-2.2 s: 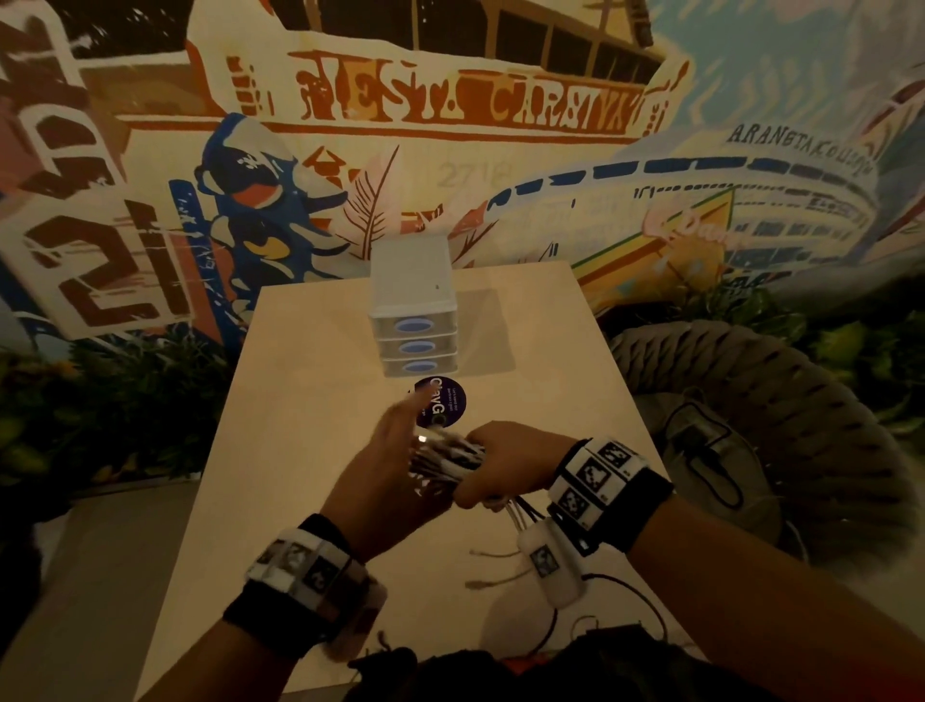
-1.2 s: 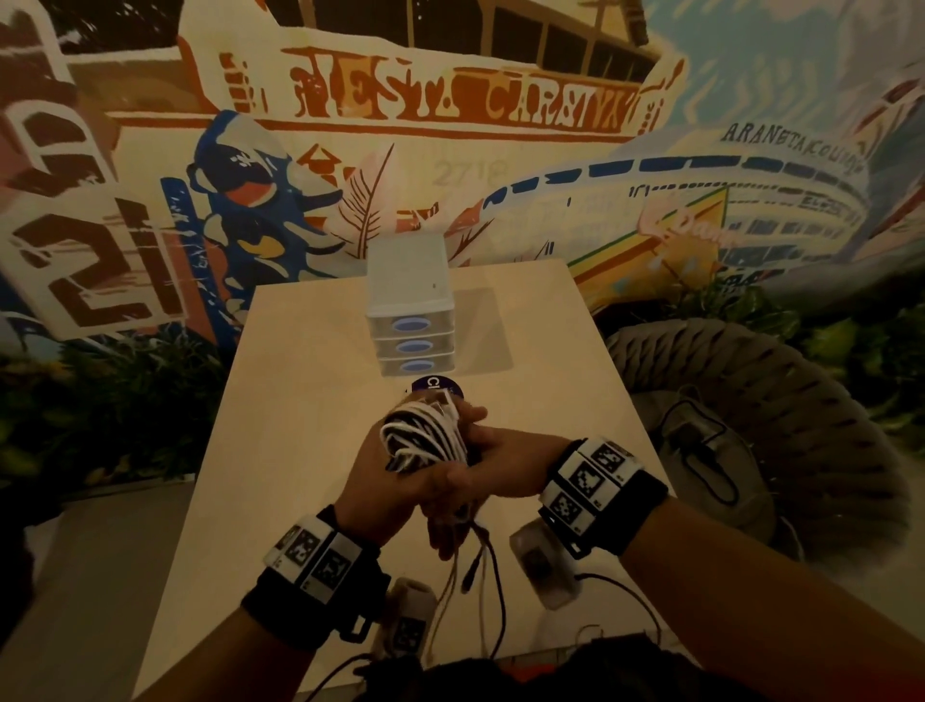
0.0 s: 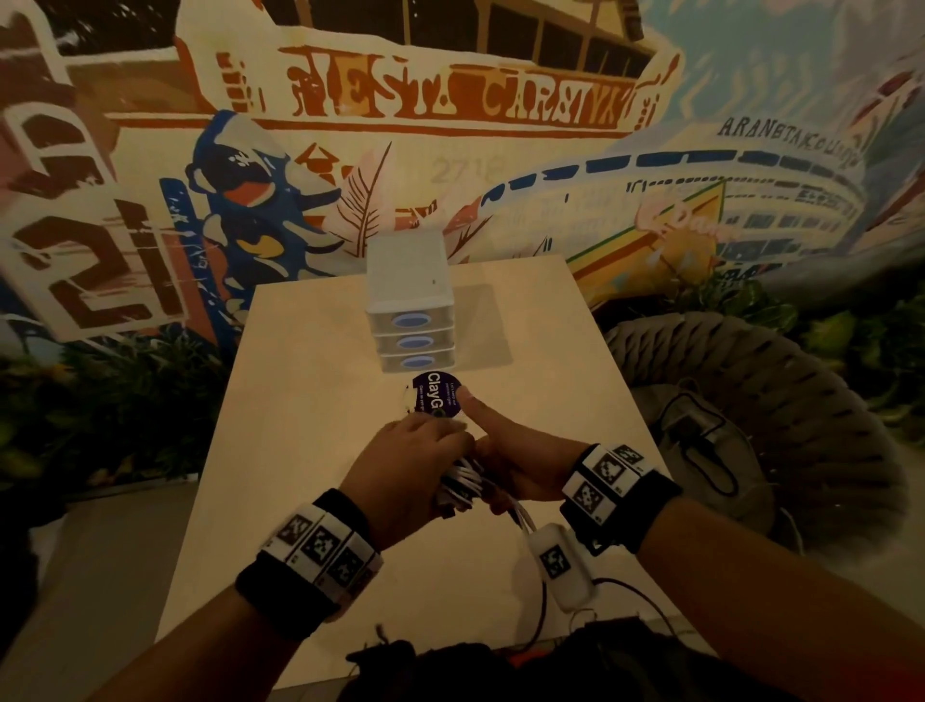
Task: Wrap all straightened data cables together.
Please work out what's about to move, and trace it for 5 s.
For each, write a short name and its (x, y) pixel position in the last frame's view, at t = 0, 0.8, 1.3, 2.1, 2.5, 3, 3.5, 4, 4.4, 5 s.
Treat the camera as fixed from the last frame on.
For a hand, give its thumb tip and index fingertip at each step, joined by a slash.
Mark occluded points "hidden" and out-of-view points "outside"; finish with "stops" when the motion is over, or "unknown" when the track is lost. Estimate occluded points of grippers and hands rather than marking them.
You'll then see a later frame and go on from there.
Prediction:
bundle of black and white data cables: (460, 481) (467, 487) (462, 493) (460, 427) (441, 437) (407, 408) (428, 441) (461, 471) (476, 484) (458, 470)
left hand: (455, 507)/(465, 456) (470, 503)/(458, 473) (459, 521)/(454, 479) (465, 496)/(436, 384) (496, 477)/(512, 429) (460, 406)/(450, 410) (456, 463)/(454, 434) (453, 493)/(471, 436) (452, 494)/(468, 450) (463, 463)/(455, 455)
right hand: (454, 395)/(459, 491) (457, 529)/(458, 529) (453, 536)/(453, 526) (469, 467)/(468, 470) (444, 489)/(411, 449) (420, 463)/(415, 483) (463, 488)/(438, 496) (476, 363)/(428, 448) (450, 476)/(437, 465) (452, 509)/(455, 494)

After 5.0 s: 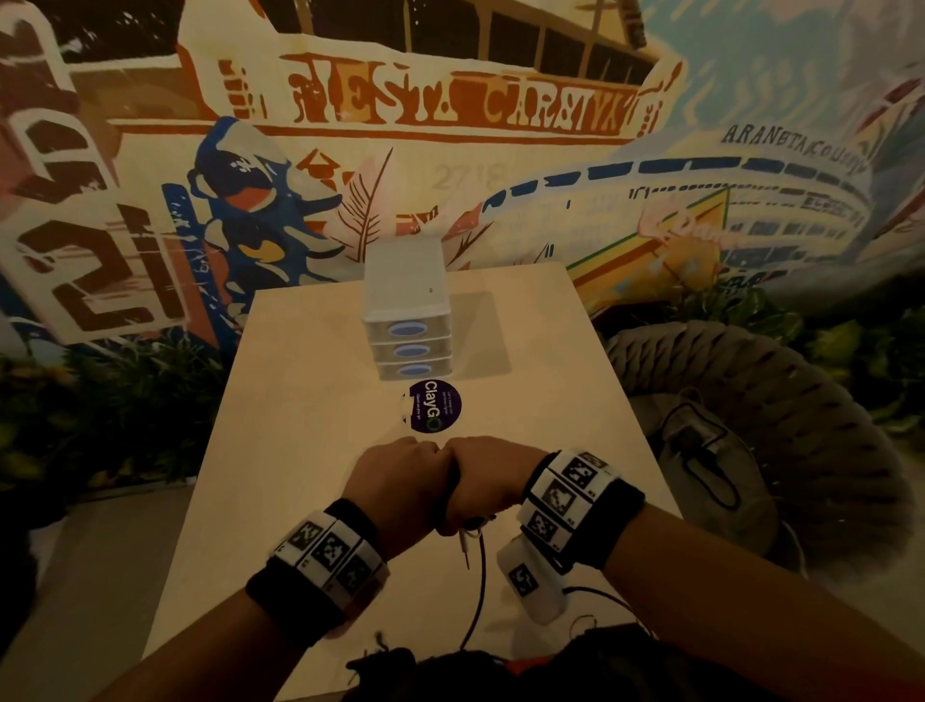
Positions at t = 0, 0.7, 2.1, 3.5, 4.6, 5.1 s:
bundle of black and white data cables: (449, 485) (453, 437) (363, 408) (447, 494) (454, 492) (453, 411)
left hand: (455, 479)/(446, 469) (465, 483)/(454, 412) (394, 393)/(391, 387) (448, 509)/(435, 493) (446, 516)/(451, 480) (457, 500)/(457, 422)
right hand: (442, 525)/(445, 509) (467, 483)/(454, 467) (398, 495)/(388, 508) (443, 528)/(456, 523) (458, 523)/(470, 520) (453, 467)/(435, 447)

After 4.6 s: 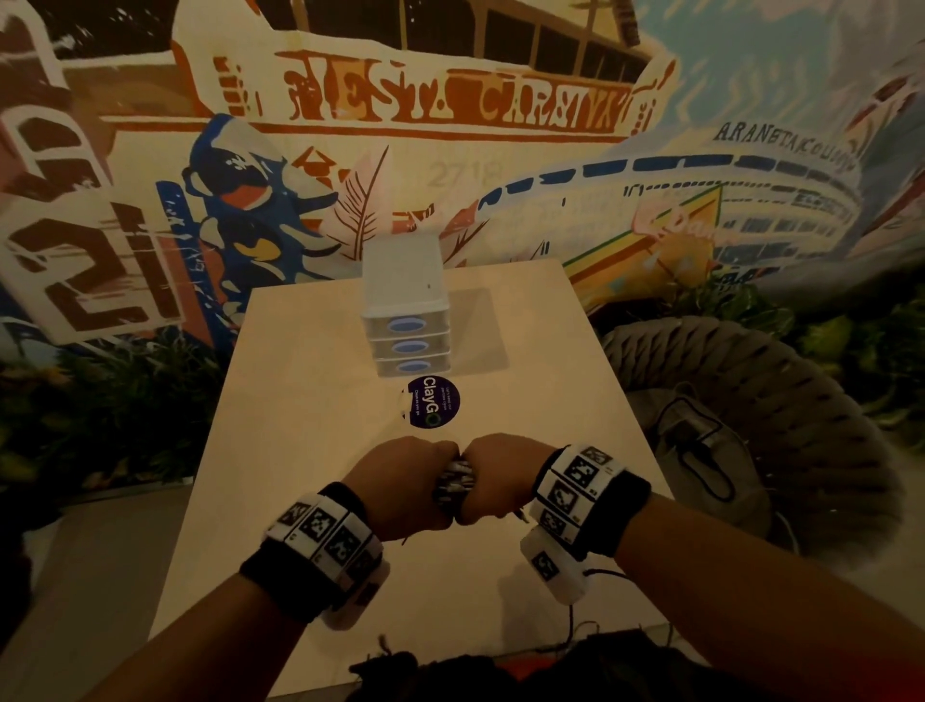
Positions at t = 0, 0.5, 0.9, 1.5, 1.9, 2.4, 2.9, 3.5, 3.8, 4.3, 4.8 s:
bundle of black and white data cables: (455, 483) (454, 403) (424, 432) (415, 421) (464, 471) (447, 464) (446, 466) (444, 479) (446, 469) (434, 423) (409, 419)
left hand: (447, 507)/(452, 472) (460, 489)/(459, 414) (469, 465)/(475, 412) (444, 442)/(442, 400) (459, 473)/(481, 431) (434, 475)/(450, 426) (441, 489)/(448, 453) (456, 499)/(446, 440) (439, 477)/(443, 445) (445, 470)/(424, 372) (441, 435)/(453, 410)
right hand: (460, 514)/(472, 511) (455, 458)/(436, 439) (426, 487)/(399, 491) (428, 474)/(416, 491) (470, 485)/(459, 489) (438, 411)/(464, 465) (433, 505)/(448, 457) (449, 512)/(466, 497) (436, 519)/(445, 488) (460, 458)/(457, 456) (433, 470)/(421, 464)

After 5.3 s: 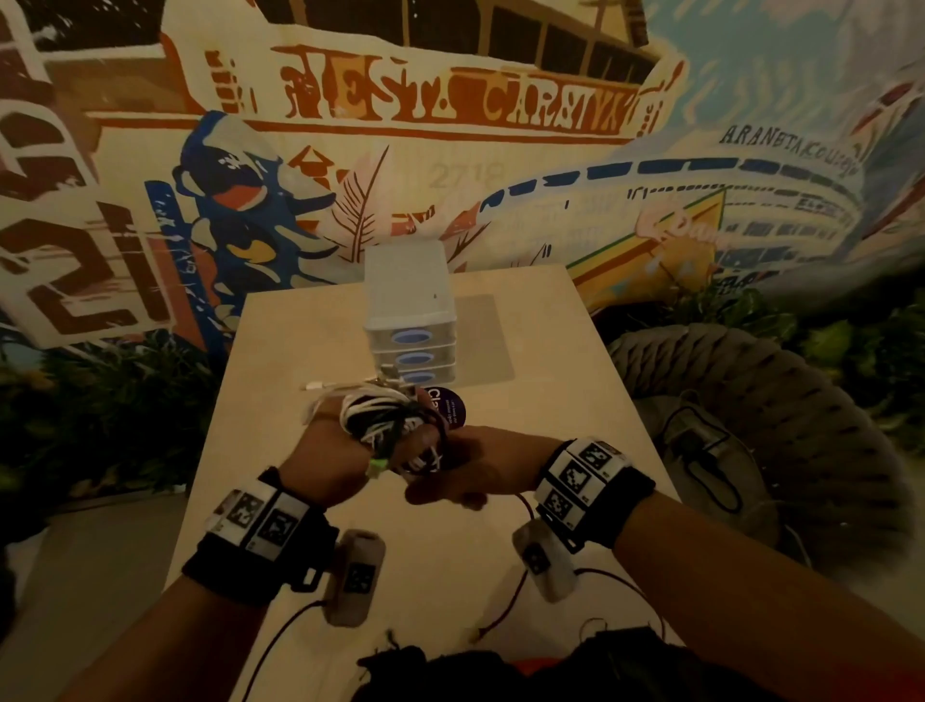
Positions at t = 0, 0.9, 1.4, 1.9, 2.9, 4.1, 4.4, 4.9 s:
bundle of black and white data cables: (387, 423) (455, 481) (466, 483) (467, 478) (439, 440) (459, 482) (464, 497) (457, 478)
left hand: (435, 427)/(441, 407) (456, 482)/(452, 469) (456, 488)/(441, 496) (468, 508)/(463, 478) (488, 478)/(507, 410) (441, 485)/(454, 446) (439, 492)/(462, 446) (449, 498)/(449, 445)
right hand: (411, 489)/(418, 487) (427, 447)/(458, 489) (464, 527)/(487, 511) (477, 501)/(498, 488) (446, 487)/(422, 490) (469, 451)/(463, 485) (436, 471)/(448, 495) (438, 526)/(440, 499)

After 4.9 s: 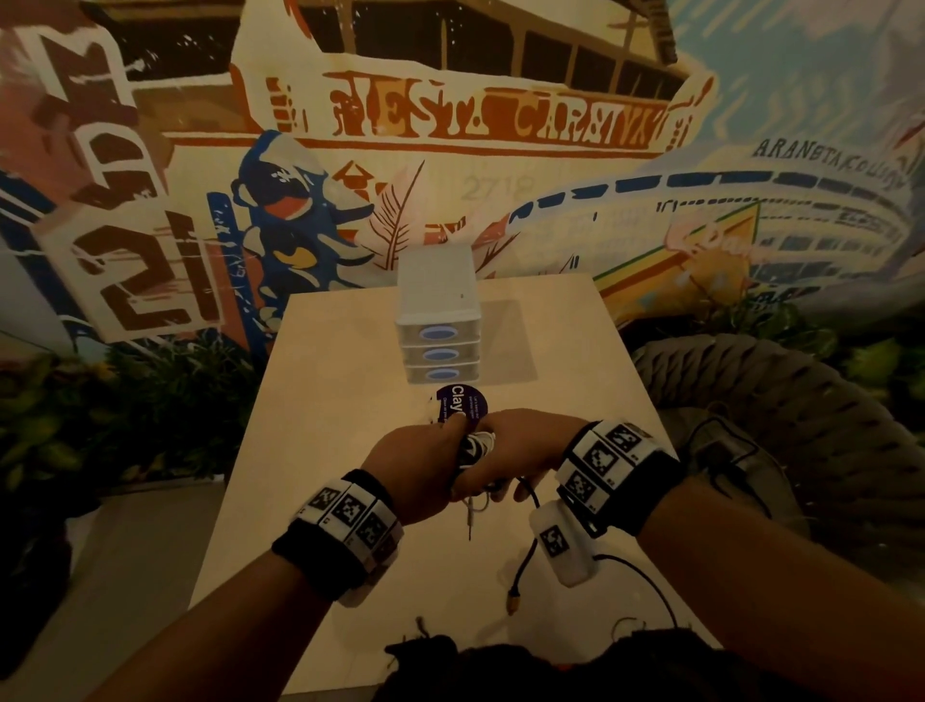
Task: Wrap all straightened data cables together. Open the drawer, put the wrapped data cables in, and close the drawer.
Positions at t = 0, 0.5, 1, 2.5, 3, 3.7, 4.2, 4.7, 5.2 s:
bundle of black and white data cables: (474, 454) (464, 470) (469, 428) (433, 408) (436, 416) (451, 420) (468, 417) (473, 446) (404, 377)
left hand: (467, 474)/(469, 426) (462, 471)/(466, 455) (473, 474)/(461, 383) (462, 424)/(457, 400) (481, 426)/(472, 403) (482, 440)/(476, 426) (496, 445)/(490, 413) (490, 465)/(491, 399) (423, 396)/(424, 370)
right hand: (455, 493)/(458, 473) (458, 509)/(454, 450) (488, 476)/(472, 446) (489, 443)/(478, 441) (486, 414)/(481, 390) (479, 431)/(476, 403) (496, 415)/(501, 418) (489, 439)/(491, 400) (462, 395)/(455, 397)

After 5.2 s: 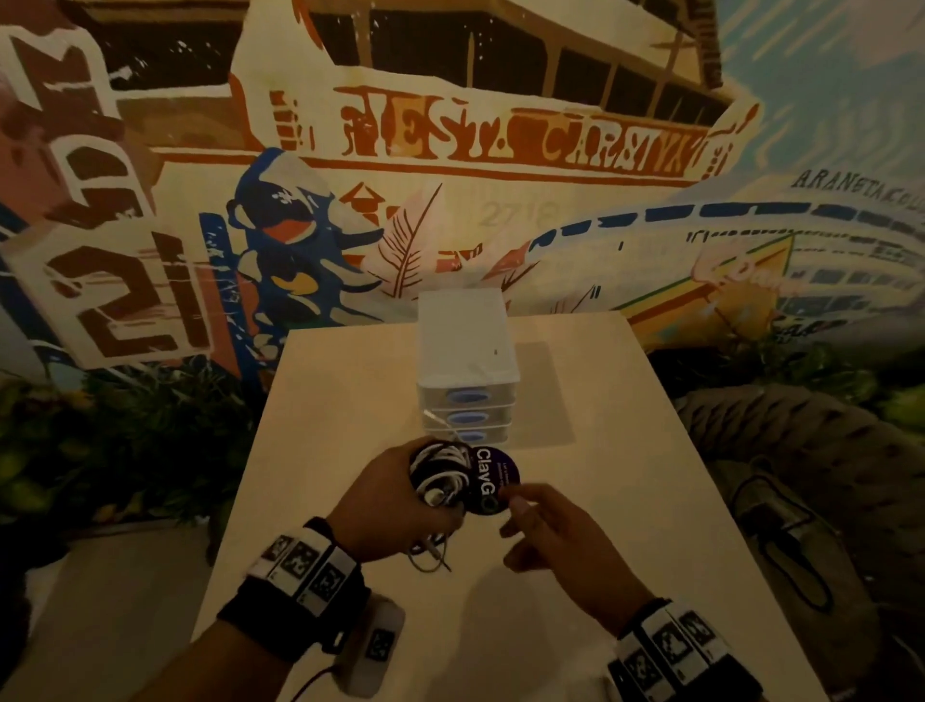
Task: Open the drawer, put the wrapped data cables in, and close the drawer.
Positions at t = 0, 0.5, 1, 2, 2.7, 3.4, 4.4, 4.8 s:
bundle of black and white data cables: (441, 479) (423, 353) (450, 348) (448, 351) (472, 459) (480, 444) (476, 441) (479, 458)
clear plastic drawer with blue handle: (473, 436) (473, 436) (471, 434) (478, 471) (489, 483) (489, 483) (489, 483) hidden
left hand: (464, 504)/(467, 471) (436, 372)/(425, 336) (459, 374)/(450, 347) (457, 376)/(445, 355) (484, 482)/(491, 455) (496, 464)/(494, 429) (478, 455)/(469, 458) (492, 449)/(486, 460)
right hand: (514, 503)/(502, 499) (491, 469)/(473, 483) (477, 444)/(470, 437) (487, 511)/(478, 501) (509, 425)/(506, 394) (488, 431)/(483, 435) (472, 458)/(480, 428) (482, 478)/(493, 434)

